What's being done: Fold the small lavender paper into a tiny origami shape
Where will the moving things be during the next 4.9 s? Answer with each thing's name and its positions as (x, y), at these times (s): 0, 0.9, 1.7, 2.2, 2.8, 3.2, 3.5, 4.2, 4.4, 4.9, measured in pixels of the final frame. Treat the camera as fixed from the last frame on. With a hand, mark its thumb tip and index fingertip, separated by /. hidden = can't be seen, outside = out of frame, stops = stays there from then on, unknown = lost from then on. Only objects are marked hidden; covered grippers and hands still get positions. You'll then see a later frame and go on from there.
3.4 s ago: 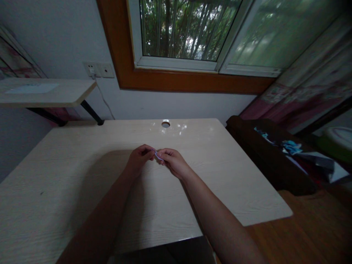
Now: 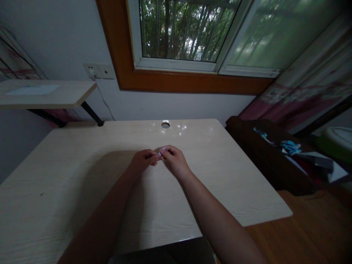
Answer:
left hand: (159, 157)/(158, 159) (158, 155)/(159, 158) (159, 160)/(161, 162) (161, 162)/(163, 165) (161, 162)/(163, 165) (158, 156)/(161, 158) (158, 154)/(160, 155) (158, 155)/(159, 157) stops
right hand: (161, 150)/(161, 152) (160, 151)/(159, 153) (160, 152)/(160, 155) (163, 150)/(163, 157) (166, 146)/(164, 157) (171, 142)/(164, 146) (162, 148)/(159, 150) stops

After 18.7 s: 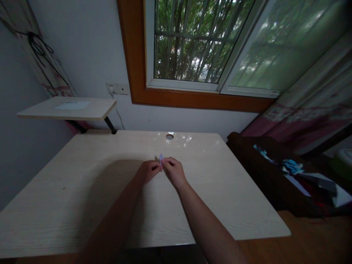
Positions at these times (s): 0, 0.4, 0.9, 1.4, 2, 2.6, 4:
left hand: (161, 168)/(162, 171) (161, 167)/(161, 171) (161, 167)/(161, 171) (160, 167)/(161, 171) (160, 167)/(160, 170) (161, 166)/(161, 170) (153, 153)/(154, 151)
right hand: (163, 161)/(161, 163) (163, 161)/(161, 162) (162, 161)/(160, 162) (162, 161)/(160, 162) (162, 160)/(160, 162) (162, 160)/(160, 162) (160, 159)/(162, 154)

